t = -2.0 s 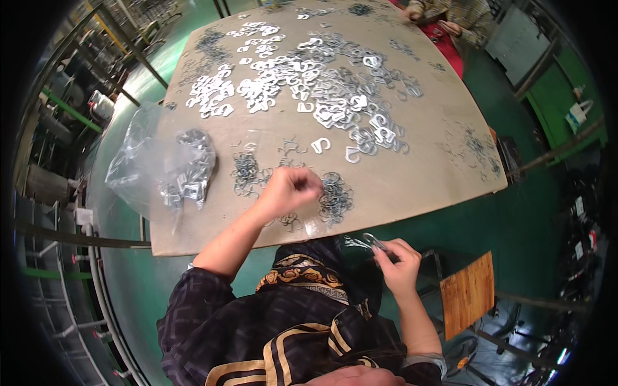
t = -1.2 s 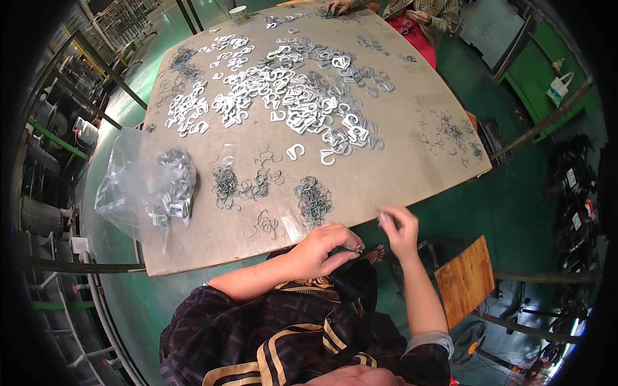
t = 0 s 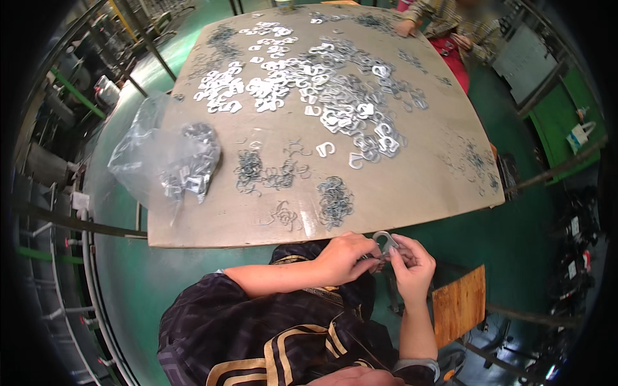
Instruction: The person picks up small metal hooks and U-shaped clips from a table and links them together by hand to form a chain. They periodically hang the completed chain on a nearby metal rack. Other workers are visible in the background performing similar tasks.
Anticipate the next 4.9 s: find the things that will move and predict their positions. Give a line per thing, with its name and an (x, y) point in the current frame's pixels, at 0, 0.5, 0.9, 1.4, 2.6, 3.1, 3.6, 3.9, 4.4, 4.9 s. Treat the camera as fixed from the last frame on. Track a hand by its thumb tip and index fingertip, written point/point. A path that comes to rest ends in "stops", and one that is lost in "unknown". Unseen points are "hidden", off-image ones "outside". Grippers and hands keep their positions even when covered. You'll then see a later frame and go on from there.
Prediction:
long chain of metal hooks: (375, 256) (364, 254) (365, 249) (368, 249) (379, 253) (379, 251) (375, 261) (378, 266) (384, 267) (384, 271)
flat silver hook: (384, 242) (385, 249) (384, 248) (389, 246) (383, 256) (385, 254) hidden hidden hidden hidden
flat silver hook: hidden hidden hidden hidden hidden hidden hidden hidden (398, 160) (390, 184)
thin wire clip: hidden hidden hidden (246, 146) (375, 245) (380, 248) hidden hidden hidden hidden
left hand: (373, 265)/(374, 256) (347, 230)/(345, 220) (276, 166)/(276, 157) (240, 161)/(244, 148) (372, 259)/(373, 251) (371, 253)/(373, 247) (374, 269)/(373, 264) (375, 274)/(375, 268) (381, 275)/(381, 268) (380, 279)/(380, 273)
right hand: (391, 250)/(394, 237) (390, 259)/(394, 245) (391, 257)/(395, 243) (395, 256)/(398, 243) (380, 260)/(391, 241) (383, 259)/(391, 241) (389, 200)/(391, 187) (378, 148)/(377, 135) (400, 168)/(400, 160) (387, 190)/(395, 181)

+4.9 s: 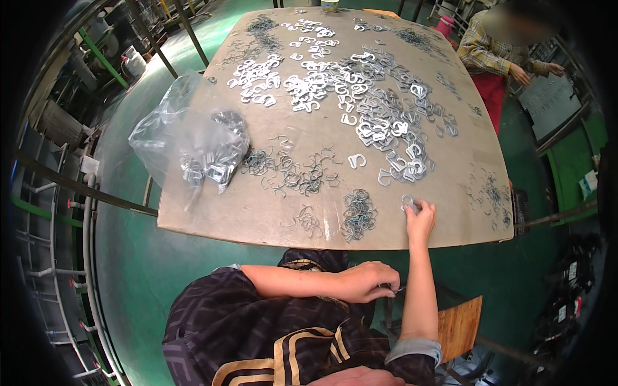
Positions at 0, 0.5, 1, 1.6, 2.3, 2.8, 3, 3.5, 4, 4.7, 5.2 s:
long chain of metal hooks: (396, 289) (387, 285) (385, 282) (374, 263) (387, 264) (396, 269) (391, 270) (387, 281) (449, 346) outside hidden
flat silver hook: (409, 204) (397, 205) (391, 201) (393, 261) (413, 272) (427, 278) (427, 285) (444, 309) outside hidden hidden
thin wire clip: hidden hidden hidden hidden hidden (382, 209) (426, 284) (445, 306) outside hidden hidden
left hand: (391, 296)/(392, 290) (386, 294)/(387, 288) (384, 293)/(387, 287) (384, 278)/(385, 272) (319, 157)/(320, 154) (378, 208)/(379, 206) (417, 292)/(418, 285) (435, 312)/(441, 306) (428, 244)/(432, 238) (415, 232)/(423, 228) (413, 228)/(423, 224)
right hand: (406, 208)/(415, 201) (392, 209)/(405, 206) (386, 207)/(398, 200) (398, 263)/(403, 259) (417, 277)/(424, 276) (430, 285)/(441, 280) (426, 290)/(442, 285) (433, 310)/(450, 310) outside unknown

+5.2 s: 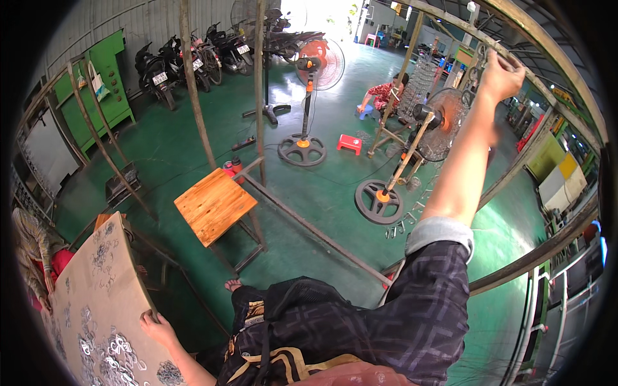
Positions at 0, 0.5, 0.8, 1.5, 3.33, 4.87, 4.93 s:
long chain of metal hooks: (439, 169) (460, 157) (461, 155) (456, 156) (456, 156) hidden hidden
short chain of metal hooks: hidden hidden hidden hidden (405, 225) (188, 300) (185, 307)
thin wire clip: (462, 43) (508, 49) (525, 53) hidden hidden hidden hidden
left hand: (158, 316)/(150, 311) (156, 318)/(149, 312) (156, 319)/(148, 312) (156, 321)/(147, 313) (158, 322)/(148, 313) (193, 307)/(185, 304) (187, 315)/(180, 313)
right hand: (488, 47)/(505, 57) (519, 50)/(538, 62) (520, 57)/(538, 66) (485, 201)/(490, 205) (401, 231)/(405, 230) (198, 305)/(193, 303) (194, 314)/(188, 312)

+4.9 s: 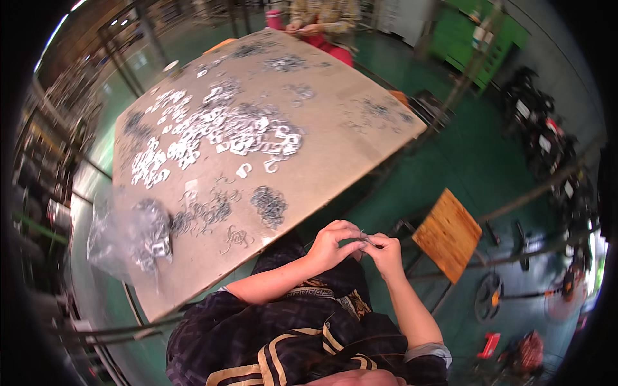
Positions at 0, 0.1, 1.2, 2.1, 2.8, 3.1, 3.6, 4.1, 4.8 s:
short chain of metal hooks: (367, 239) (359, 236) (277, 195) (277, 200) (287, 184) (292, 188) (408, 188) (418, 196) (439, 206)
flat silver hook: hidden hidden (280, 151) (280, 147) (285, 171) (298, 173) (413, 178) hidden hidden
bunch of flat silver hooks: (191, 138) (191, 138) (191, 138) (191, 138) (191, 138) (191, 138) (211, 129) (266, 140) hidden
bunch of flat silver hooks: (150, 164) (150, 164) (150, 164) (150, 164) (150, 164) (150, 164) (150, 164) (143, 163) (182, 126)
left hand: (362, 249)/(364, 240) (352, 243)/(353, 235) (277, 196)/(276, 194) (277, 200)/(276, 198) (288, 194)/(284, 190) (290, 194)/(285, 179) (223, 130)/(206, 125) (151, 159)/(138, 167) (202, 122)/(195, 124)
right hand: (361, 249)/(362, 242) (350, 244)/(351, 236) (279, 158)/(285, 151) (276, 152)/(278, 146) (290, 172)/(286, 161) (306, 175)/(302, 162) (414, 191)/(423, 170) (436, 193)/(443, 179) (466, 200)/(475, 188)

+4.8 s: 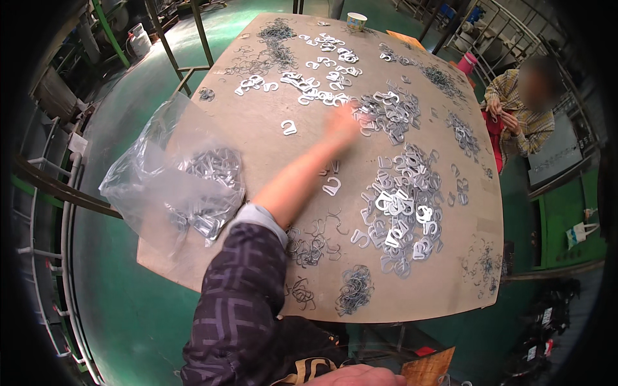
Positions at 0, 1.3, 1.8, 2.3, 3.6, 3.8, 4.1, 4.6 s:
short chain of metal hooks: (445, 380) hidden hidden outside (398, 358) (397, 351) (388, 344) (390, 347)
flat silver hook: hidden hidden hidden hidden (408, 354) (402, 349) (395, 339) (392, 347)
bunch of flat silver hooks: (285, 85) (315, 86) (360, 111) (401, 175) hidden hidden hidden hidden
left hand: (363, 122)/(351, 111) (318, 92)/(303, 78) (368, 102)/(353, 87) (426, 192)/(422, 176) (329, 201)/(328, 199) (331, 198)/(329, 199) (333, 204)/(333, 202) (385, 349)/(386, 344)
right hand: outside outside outside outside (406, 360)/(419, 351) (400, 356)/(415, 346) (393, 346)/(410, 336) (386, 349)/(403, 341)

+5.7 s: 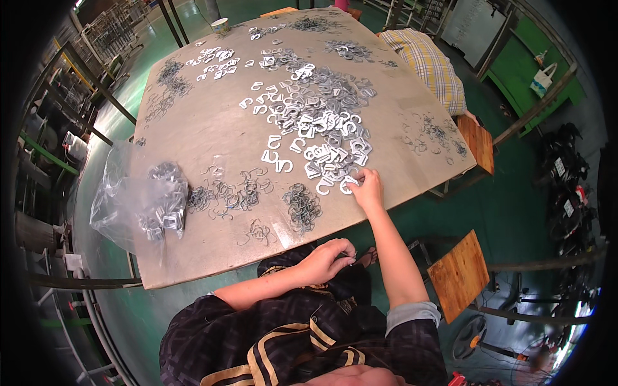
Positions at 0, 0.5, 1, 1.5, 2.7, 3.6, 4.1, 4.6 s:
short chain of metal hooks: (350, 257) (351, 259) (359, 248) (355, 238) (354, 245) (348, 255) (346, 245) (348, 243)
flat silver hook: (355, 177) (372, 201) (363, 229) (357, 236) (360, 248) hidden hidden hidden
flat silver hook: hidden hidden hidden hidden hidden (367, 184) (352, 234) (353, 240)
left hand: (351, 261)/(350, 257) (355, 257)/(353, 252) (357, 248)/(353, 245) (290, 199)/(293, 196) (348, 247)/(347, 243) (345, 257)/(345, 252) (348, 252)/(346, 247) (253, 172)/(255, 171)
right hand: (350, 185)/(358, 175) (372, 206)/(371, 201) (364, 237)/(367, 235) (363, 241)/(366, 238) (354, 248)/(357, 244) (361, 191)/(366, 181) (358, 242)/(357, 231) (361, 247)/(359, 236)

